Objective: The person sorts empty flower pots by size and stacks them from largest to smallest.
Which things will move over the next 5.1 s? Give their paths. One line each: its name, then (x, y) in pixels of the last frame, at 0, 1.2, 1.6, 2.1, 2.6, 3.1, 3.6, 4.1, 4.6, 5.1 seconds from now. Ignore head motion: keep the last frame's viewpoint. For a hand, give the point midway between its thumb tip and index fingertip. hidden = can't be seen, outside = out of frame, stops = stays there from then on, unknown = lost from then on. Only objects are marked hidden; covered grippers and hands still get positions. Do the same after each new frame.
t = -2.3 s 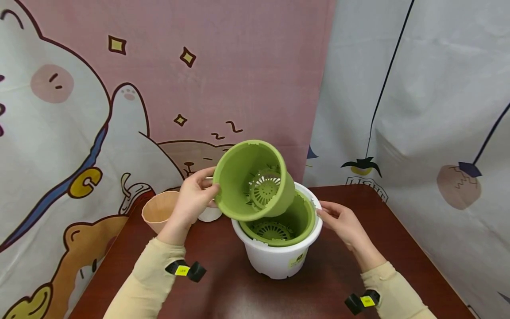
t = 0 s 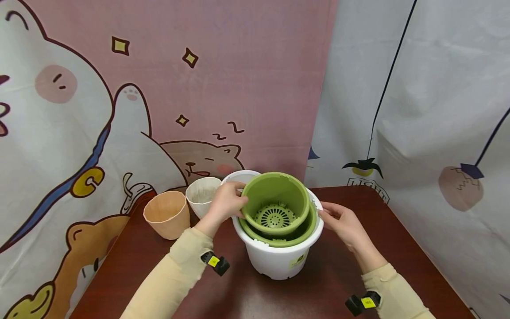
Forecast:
left hand: (254, 195) (258, 197) (258, 197) (248, 188) (235, 188) (230, 191) (229, 193) (230, 195) stops

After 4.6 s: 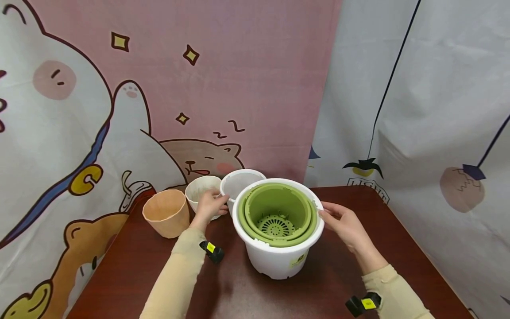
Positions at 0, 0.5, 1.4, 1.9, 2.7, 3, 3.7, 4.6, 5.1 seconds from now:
small white flower pot with slotted base: (242, 189) (242, 188) (242, 188) (242, 188) (238, 181) (236, 179) (229, 172) (225, 159) (226, 150)
left hand: (230, 194) (233, 194) (234, 193) (232, 197) (225, 190) (222, 187) (213, 181) (206, 169) (205, 161)

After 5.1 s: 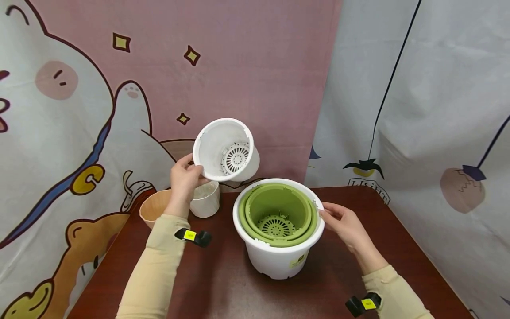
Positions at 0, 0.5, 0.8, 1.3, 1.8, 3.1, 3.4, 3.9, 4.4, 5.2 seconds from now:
small white flower pot with slotted base: (226, 151) (231, 149) (237, 150) (249, 155) (259, 167) (273, 192) (275, 196) (276, 199) (278, 203) (279, 205)
left hand: (205, 161) (207, 157) (211, 156) (220, 157) (230, 160) (249, 175) (252, 179) (254, 183) (257, 189) (257, 190)

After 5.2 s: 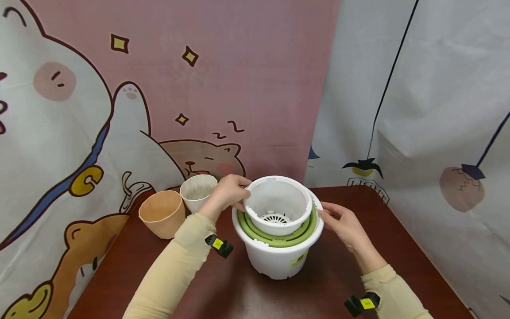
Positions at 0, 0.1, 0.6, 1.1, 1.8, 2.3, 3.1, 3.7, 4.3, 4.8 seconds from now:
left hand: (257, 191) (256, 191) (253, 192) (248, 191) (238, 192) (231, 195) (212, 203) (191, 207) (180, 209) (178, 213)

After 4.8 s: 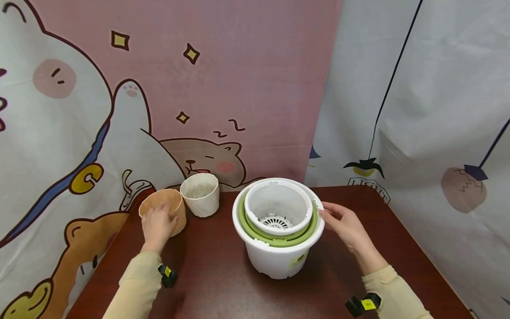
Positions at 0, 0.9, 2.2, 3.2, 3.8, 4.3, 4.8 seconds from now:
peach flower pot: (163, 212) (162, 212) (154, 204) (162, 186) (177, 176) (195, 169) (213, 164)
left hand: (179, 212) (178, 215) (166, 211) (175, 196) (188, 188) (203, 182) (222, 179)

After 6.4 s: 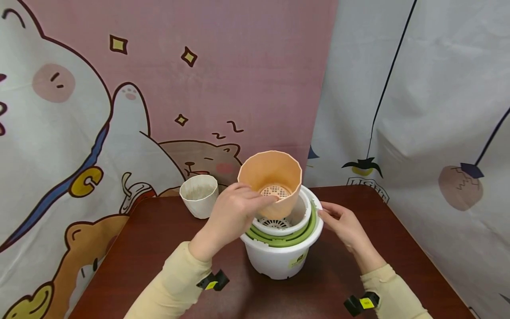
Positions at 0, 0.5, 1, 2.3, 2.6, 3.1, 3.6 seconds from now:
peach flower pot: (270, 184) (272, 195) (275, 200) (277, 205) stops
left hand: (272, 199) (273, 206) (276, 214) (275, 219) (275, 220) (276, 222) (274, 215)

